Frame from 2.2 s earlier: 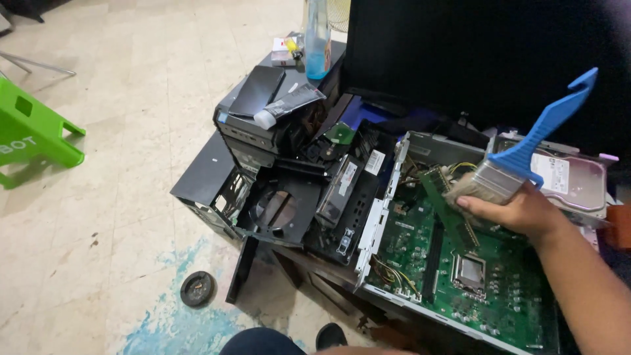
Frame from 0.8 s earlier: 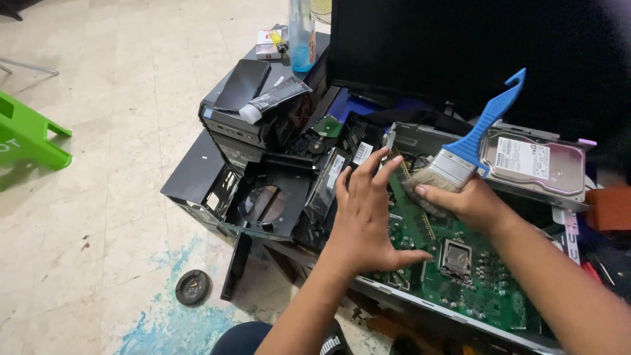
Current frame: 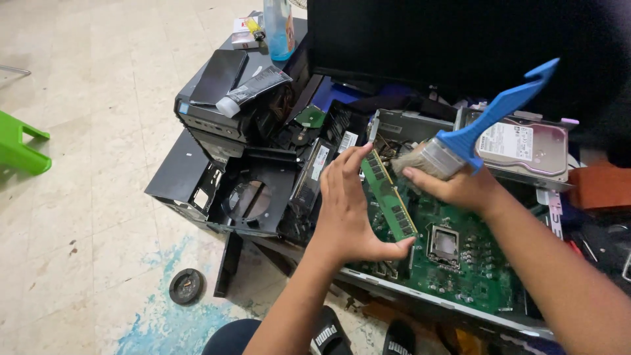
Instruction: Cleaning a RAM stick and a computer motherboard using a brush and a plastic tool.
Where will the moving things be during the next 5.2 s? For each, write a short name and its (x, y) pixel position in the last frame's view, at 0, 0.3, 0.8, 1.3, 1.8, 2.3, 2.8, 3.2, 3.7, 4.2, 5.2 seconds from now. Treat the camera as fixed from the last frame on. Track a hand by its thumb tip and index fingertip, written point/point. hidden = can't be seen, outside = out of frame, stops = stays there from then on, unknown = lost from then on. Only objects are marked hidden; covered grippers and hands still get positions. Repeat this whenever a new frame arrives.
blue-handled paintbrush: (465, 138) (455, 146) (457, 142) (445, 146) (451, 137) (453, 145) (451, 156) (455, 155) (446, 159) (454, 150) (454, 145)
green RAM stick: (388, 195) (387, 196) (390, 190) (376, 186) (373, 186) (375, 185) (375, 187) (382, 190) (381, 190) (375, 186) (374, 184)
left hand: (410, 240)/(369, 149) (407, 240)/(370, 149) (410, 228)/(367, 147) (403, 217)/(351, 144) (403, 214)/(348, 145) (403, 215)/(350, 145) (404, 217)/(350, 146) (408, 225)/(357, 148) (408, 221)/(358, 148) (404, 215)/(350, 146) (404, 215)/(346, 145)
right hand: (405, 179)/(404, 164) (404, 189)/(404, 177) (409, 187)/(403, 175) (401, 195)/(394, 177) (397, 187)/(393, 171) (395, 185)/(393, 169) (392, 188)/(391, 170) (392, 183)/(393, 166) (388, 185)/(390, 170) (395, 190)/(393, 172) (399, 192)/(399, 180)

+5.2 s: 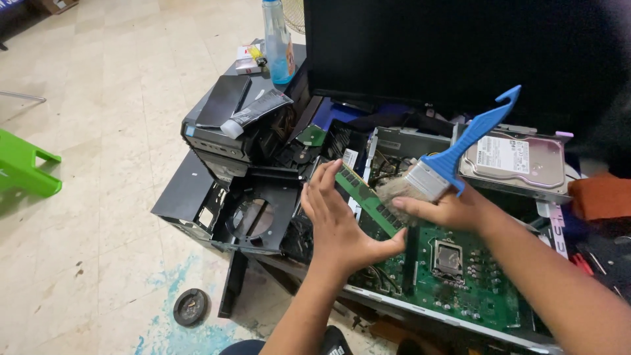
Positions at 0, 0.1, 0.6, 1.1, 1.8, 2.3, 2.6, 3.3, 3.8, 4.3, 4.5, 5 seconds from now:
blue-handled paintbrush: (448, 160) (448, 159) (450, 160) (450, 161) (462, 152) (449, 157) (445, 155) (441, 159) (443, 157) (457, 150) (441, 156) (446, 155)
green RAM stick: (370, 200) (371, 202) (366, 199) (366, 199) (397, 222) (380, 205) (372, 200) (375, 202) (380, 204) (396, 221) (381, 207) (385, 207)
left hand: (401, 230)/(342, 163) (401, 231)/(345, 164) (399, 227)/(336, 163) (399, 226)/(335, 163) (417, 269)/(382, 174) (407, 242)/(352, 166) (403, 233)/(342, 163) (404, 236)/(347, 164) (408, 242)/(350, 165) (415, 263)/(379, 171) (407, 245)/(356, 166) (411, 247)/(359, 166)
right hand: (397, 207)/(396, 195) (397, 215)/(394, 196) (399, 213)/(395, 197) (396, 209)/(395, 196) (395, 181)/(397, 168) (391, 201)/(392, 188) (395, 209)/(399, 193) (394, 209)/(393, 194) (393, 208)/(393, 190) (393, 186)/(394, 172) (391, 201)/(389, 184) (395, 203)/(393, 185)

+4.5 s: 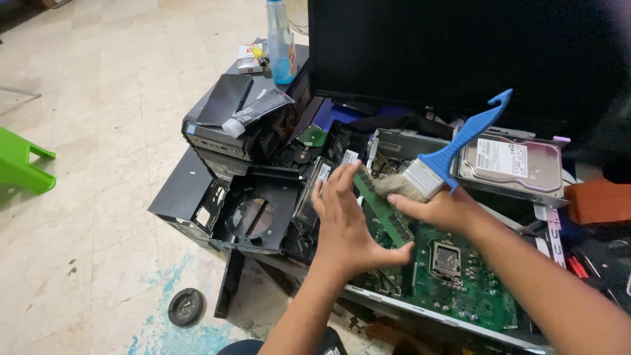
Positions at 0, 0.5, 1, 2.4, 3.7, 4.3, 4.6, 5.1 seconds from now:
blue-handled paintbrush: (442, 159) (447, 158) (449, 156) (448, 158) (473, 167) (483, 160) (484, 154) (466, 160)
green RAM stick: (383, 207) (387, 207) (393, 218) (383, 206) (368, 196) (371, 184) (381, 199) (392, 212)
left hand: (408, 245)/(359, 166) (411, 248)/(362, 166) (414, 254)/(376, 180) (409, 243)/(365, 172) (385, 231)/(362, 175) (379, 198)/(377, 181) (379, 199)/(385, 202) (393, 211)/(398, 214)
right hand: (392, 202)/(390, 185) (395, 204)/(394, 186) (395, 197)/(392, 177) (395, 202)/(393, 181) (401, 213)/(385, 173) (401, 198)/(400, 176) (396, 186)/(403, 167) (377, 189)/(394, 170)

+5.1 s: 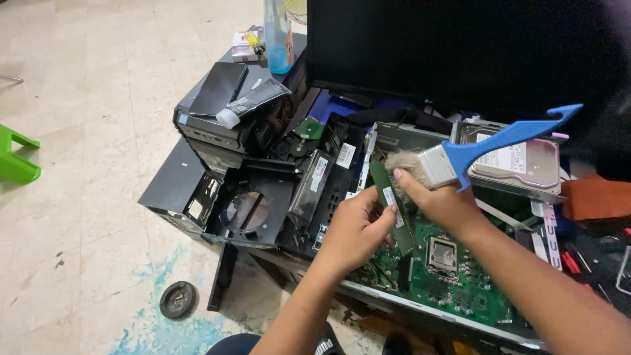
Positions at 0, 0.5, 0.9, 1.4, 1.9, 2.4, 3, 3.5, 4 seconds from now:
blue-handled paintbrush: (466, 155) (460, 154) (451, 160) (455, 159) (475, 154) (466, 151) (467, 155) (458, 156) (461, 156)
green RAM stick: (391, 207) (388, 201) (372, 189) (371, 188) (398, 210) (398, 210) (375, 191) (391, 202) (393, 202)
left hand: (392, 206)/(397, 209) (384, 200)/(393, 203) (368, 189)/(376, 190) (370, 189)/(376, 189) (398, 210)/(403, 213) (396, 208)/(400, 210) (374, 191)/(379, 191) (391, 202)/(398, 201) (393, 203)/(398, 202)
right hand: (376, 183)/(393, 163) (375, 188)/(397, 168) (383, 205)/(392, 177) (390, 202)/(393, 183) (384, 181)/(401, 162) (388, 186)/(399, 166) (390, 196)/(393, 177) stops

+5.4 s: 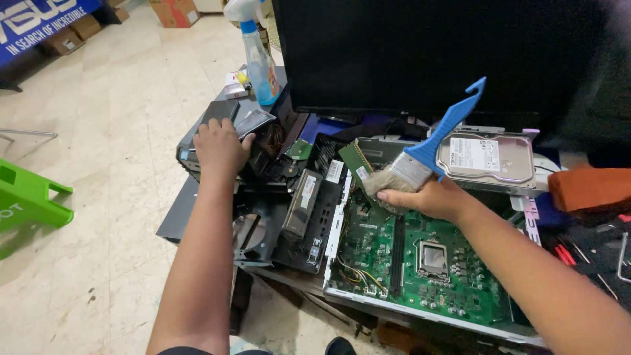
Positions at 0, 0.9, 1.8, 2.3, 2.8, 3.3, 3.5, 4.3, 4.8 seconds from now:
blue-handled paintbrush: (429, 148) (427, 151) (412, 160) (439, 170) (439, 181) (444, 167) (444, 189) (445, 184) (443, 182)
green RAM stick: (365, 175) (363, 178) (350, 193) (353, 206) (365, 213) (365, 211) (362, 211) (368, 218) (353, 206)
gray squeeze tube with white cap: (252, 121) (224, 116) (214, 132) stops
left hand: (252, 139)/(227, 132) (224, 135)/(222, 118) (366, 204)/(368, 212) (345, 200)/(356, 200) (356, 203)/(367, 214) (355, 202)/(365, 210) (351, 200)/(363, 208) (361, 208)/(369, 214) (346, 198)/(359, 209)
right hand: (362, 200)/(374, 177) (366, 203)/(373, 179) (370, 223)/(370, 197) (370, 205)/(377, 195) (373, 197)/(383, 193) (377, 194)/(389, 182) (385, 220)/(392, 205) (378, 208)/(386, 196) (397, 188)/(392, 183)

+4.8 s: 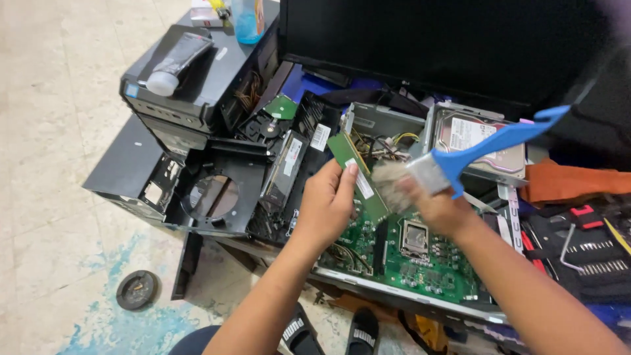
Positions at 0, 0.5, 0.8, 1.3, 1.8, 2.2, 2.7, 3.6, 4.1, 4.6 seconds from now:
blue-handled paintbrush: (456, 162) (434, 185) (435, 200) (405, 212) (418, 195) (414, 202) (410, 208) (465, 174) (425, 197) (410, 203)
green RAM stick: (359, 177) (345, 163) (347, 161) (348, 162) (348, 162) (347, 161) (350, 160) (348, 159) (348, 160) (347, 164)
left hand: (354, 168)/(363, 181) (339, 161)/(350, 167) (345, 163)/(350, 175) (341, 165)/(347, 166) (338, 167)/(342, 153) (337, 167)/(338, 151) (339, 168)/(338, 151) (343, 163)/(347, 179) (345, 164)/(347, 178) (338, 166)/(346, 162)
right hand: (406, 163)/(397, 156) (417, 221)/(433, 191) (417, 214)/(423, 191) (399, 231)/(385, 215) (407, 209)/(400, 194) (405, 218)/(396, 201) (402, 222)/(397, 206) (444, 179)/(445, 170) (406, 212)/(401, 196) (402, 211)/(397, 197)

